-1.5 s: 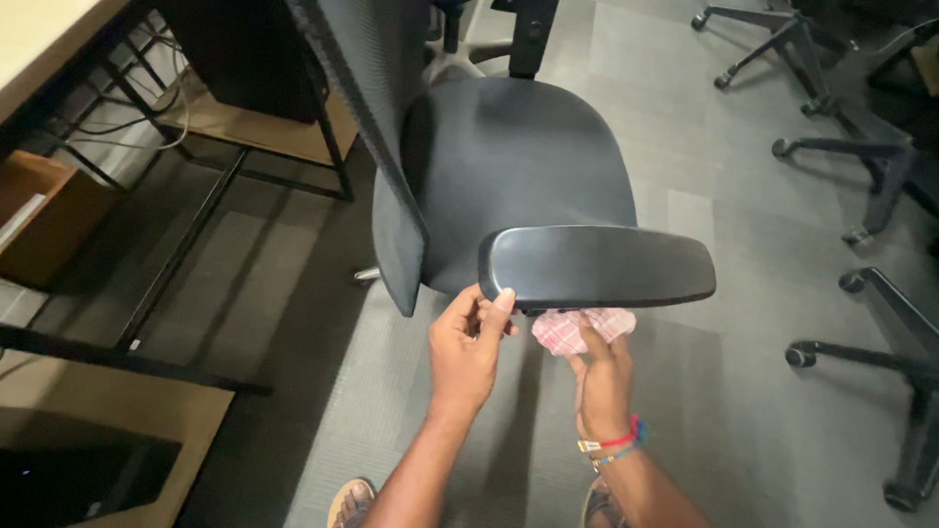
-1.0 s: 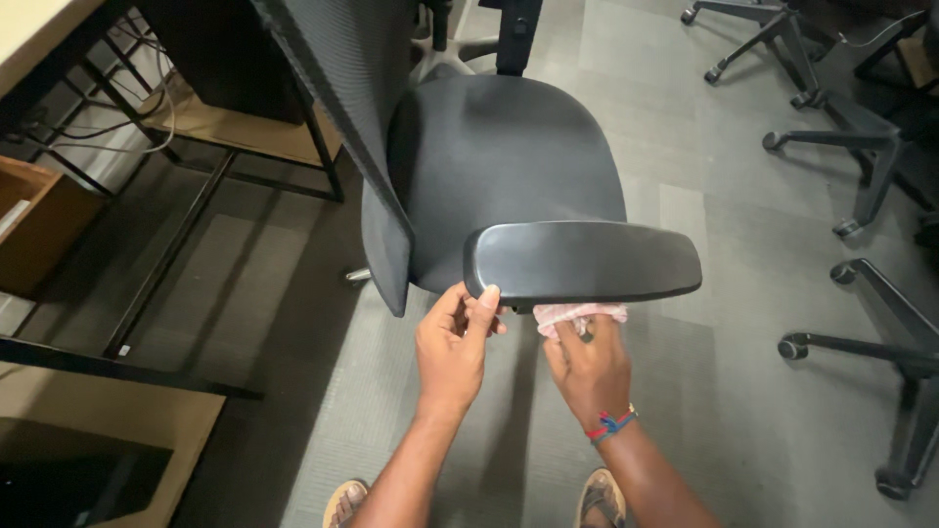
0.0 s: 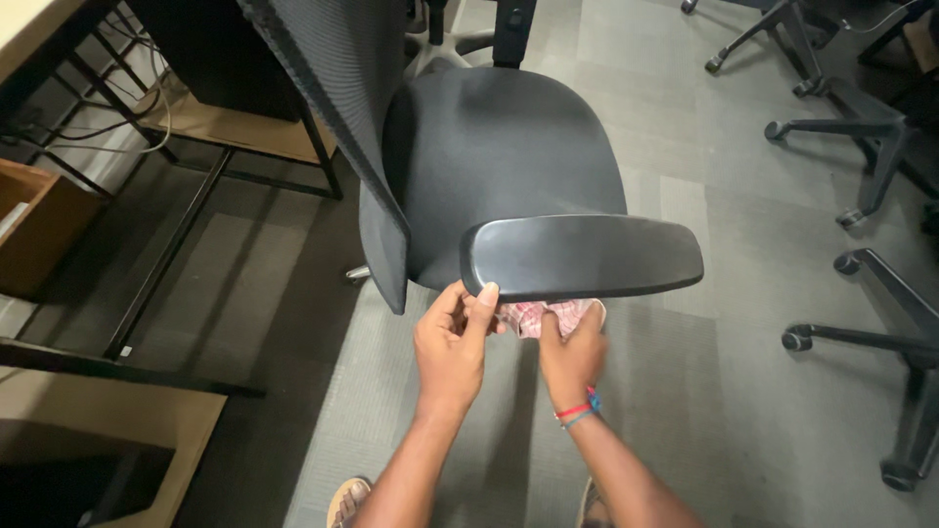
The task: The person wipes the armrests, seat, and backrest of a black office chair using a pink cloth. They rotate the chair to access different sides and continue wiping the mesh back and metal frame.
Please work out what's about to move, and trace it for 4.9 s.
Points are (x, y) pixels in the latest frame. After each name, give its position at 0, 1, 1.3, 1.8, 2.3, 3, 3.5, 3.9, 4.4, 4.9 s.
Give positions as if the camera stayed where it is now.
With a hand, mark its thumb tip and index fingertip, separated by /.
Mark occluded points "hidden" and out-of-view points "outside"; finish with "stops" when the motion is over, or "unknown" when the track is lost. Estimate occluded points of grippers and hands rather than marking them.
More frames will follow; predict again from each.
pink checked cloth: (550, 317) (551, 317) (553, 317) (580, 317) (565, 327) (557, 316) (602, 301) (503, 354) (497, 309) (604, 249)
left hand: (492, 290)/(499, 287) (491, 293)/(497, 290) (490, 291)/(494, 298) (484, 295)/(489, 297) (487, 296)/(492, 294) (478, 300)/(482, 299) (462, 311)/(473, 298) (466, 336)/(468, 314) (436, 333)/(439, 315) (339, 127)/(268, 13)
right hand: (549, 310)/(577, 304) (532, 318)/(543, 306) (529, 332)/(540, 305) (589, 316)/(622, 279) (567, 325)/(566, 311) (544, 328)/(606, 304) (601, 314)/(615, 279) (512, 347)/(507, 341) (508, 341)/(504, 303) (576, 263)/(606, 201)

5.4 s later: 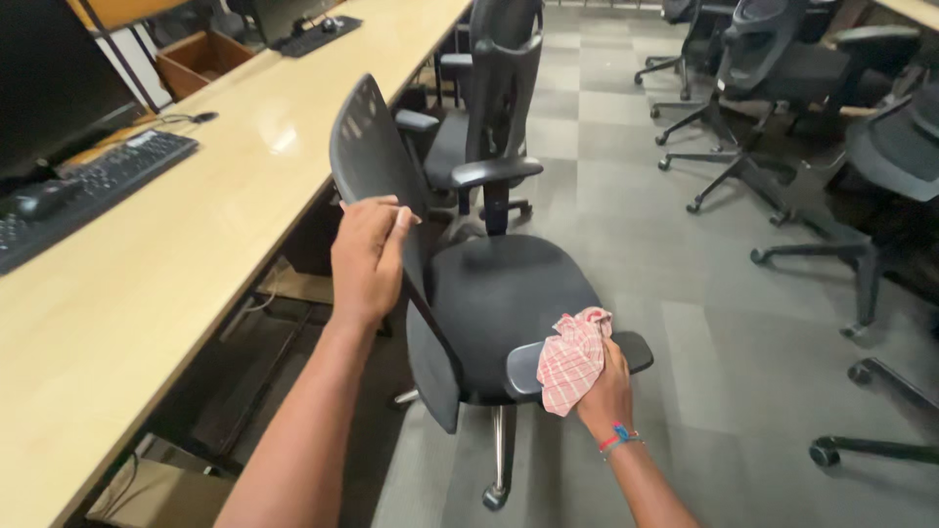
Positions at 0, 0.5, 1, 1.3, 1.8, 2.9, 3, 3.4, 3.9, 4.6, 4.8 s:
pink checked cloth: (572, 359) (577, 354) (568, 347) (572, 352) (570, 350) (378, 257) (400, 272) (443, 265) (455, 304) (472, 344) (447, 271)
black mesh-back office chair: (477, 305) (487, 306) (489, 295) (492, 303) (493, 297) (490, 306) (497, 307) (510, 302) (485, 283) (452, 284) (443, 333)
left hand: (406, 215)/(409, 217) (423, 229)/(436, 181) (428, 227)/(449, 198) (428, 230)/(445, 202) (429, 233)/(448, 202) (393, 222)/(405, 181) (404, 243)/(403, 192) (385, 213)/(399, 190) (385, 208)/(400, 187) (392, 204)/(400, 188) (392, 208)/(378, 173)
right hand: (566, 363)/(585, 330) (588, 358)/(589, 341) (575, 357)/(586, 332) (581, 364)/(589, 343) (580, 360)/(591, 339) (419, 269)/(430, 233) (434, 292)/(443, 257) (469, 254)/(462, 225) (472, 297)/(473, 273) (493, 332)/(490, 300) (478, 270)/(468, 236)

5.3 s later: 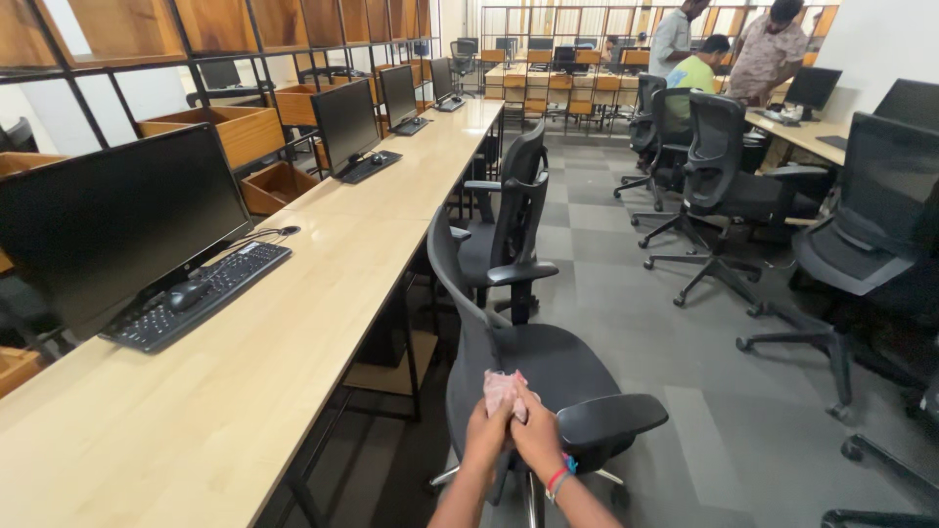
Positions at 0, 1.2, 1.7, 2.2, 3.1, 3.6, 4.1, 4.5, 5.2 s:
pink checked cloth: (503, 392) (515, 444) (542, 450) (505, 347) (522, 429) (529, 439) (511, 430) (459, 367) (504, 413)
left hand: (505, 392)/(502, 389) (511, 434)/(517, 427) (488, 443)/(533, 445) (446, 452)/(475, 440) (511, 447)/(517, 428) (509, 452)/(512, 445) (501, 435)/(506, 428) (462, 384)/(462, 375) (510, 427)/(508, 418)
right hand: (518, 415)/(515, 381) (530, 468)/(529, 432) (556, 436)/(547, 423) (504, 369)/(524, 353) (528, 431)/(535, 409) (525, 454)/(535, 435) (527, 466)/(544, 436) (511, 467)/(522, 428) (528, 447)/(536, 416)

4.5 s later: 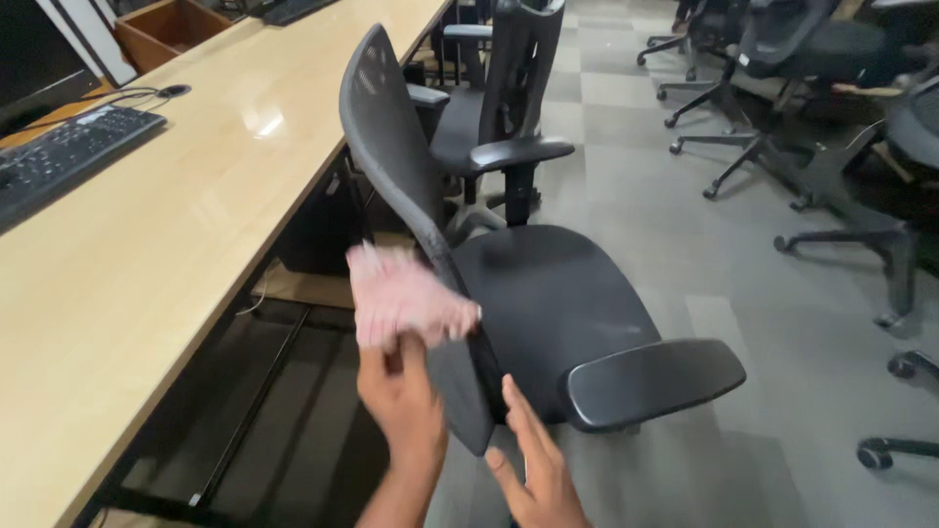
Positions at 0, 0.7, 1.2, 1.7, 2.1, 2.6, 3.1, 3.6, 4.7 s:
pink checked cloth: (405, 301) (484, 366) (537, 395) (483, 192) (522, 394) (505, 408) (498, 423) (541, 337) (511, 420)
left hand: (410, 331)/(411, 315) (494, 388)/(491, 373) (464, 447)/(464, 411) (428, 412)/(443, 391) (434, 421)/(452, 406) (424, 423)/(450, 418) (409, 424)/(439, 424) (395, 416)/(433, 415) (393, 411)/(432, 416)
right hand: (493, 452)/(513, 390) (521, 427)/(536, 372) (554, 413)/(564, 388) (510, 216)/(493, 205) (525, 404)/(524, 377) (508, 430)/(503, 409) (499, 440)/(507, 429) (544, 384)/(567, 359) (507, 437)/(512, 440)

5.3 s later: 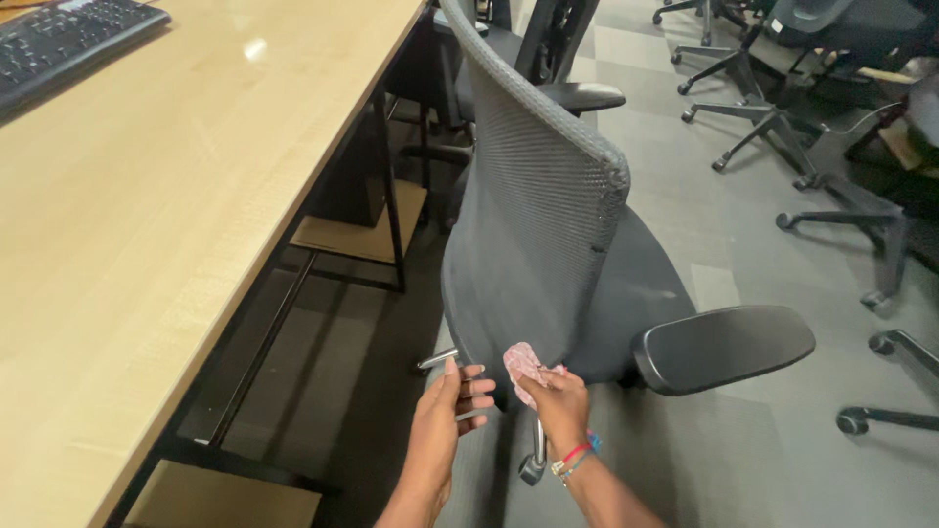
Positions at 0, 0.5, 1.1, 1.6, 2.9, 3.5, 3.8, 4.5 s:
pink checked cloth: (527, 368) (561, 349) (534, 376) (586, 360) (543, 413) (536, 400) (507, 364) (477, 344)
left hand: (448, 363)/(482, 372) (459, 369)/(485, 377) (457, 368)/(487, 378) (489, 377)/(508, 389) (496, 381)/(518, 395) (512, 377)/(491, 379) (483, 372)/(500, 364) (453, 338)/(469, 316)
right hand: (523, 380)/(527, 376) (562, 363)/(578, 348) (529, 396)/(536, 386) (579, 367)/(576, 365) (547, 395)/(545, 393) (529, 405)/(527, 400) (499, 410)/(502, 360) (575, 380)/(589, 342)

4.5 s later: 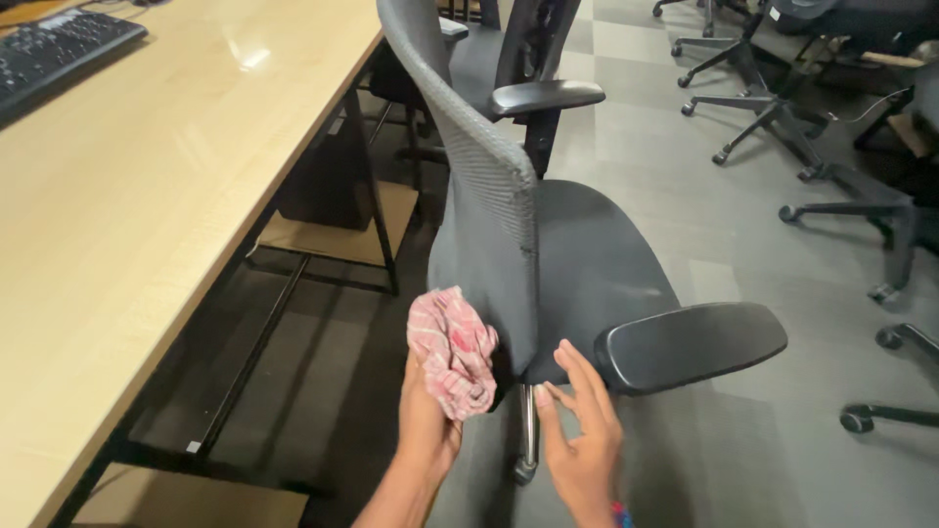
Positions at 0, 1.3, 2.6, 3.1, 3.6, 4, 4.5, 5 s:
pink checked cloth: (453, 351) (548, 163) (522, 372) (529, 390) (504, 416) (526, 392) (541, 381) (516, 423)
left hand: (429, 345)/(447, 323) (530, 191)/(545, 141) (429, 368)/(469, 365) (423, 359)/(462, 362) (423, 361)/(462, 365) (419, 362)/(458, 367) (427, 362)/(465, 368) (433, 373)/(461, 376)
right hand: (543, 386)/(558, 348) (531, 379)/(536, 352) (522, 412)/(518, 391) (526, 413)/(534, 389) (499, 415)/(494, 398) (539, 381)/(532, 372) (550, 389)/(560, 356) (500, 436)/(495, 421)

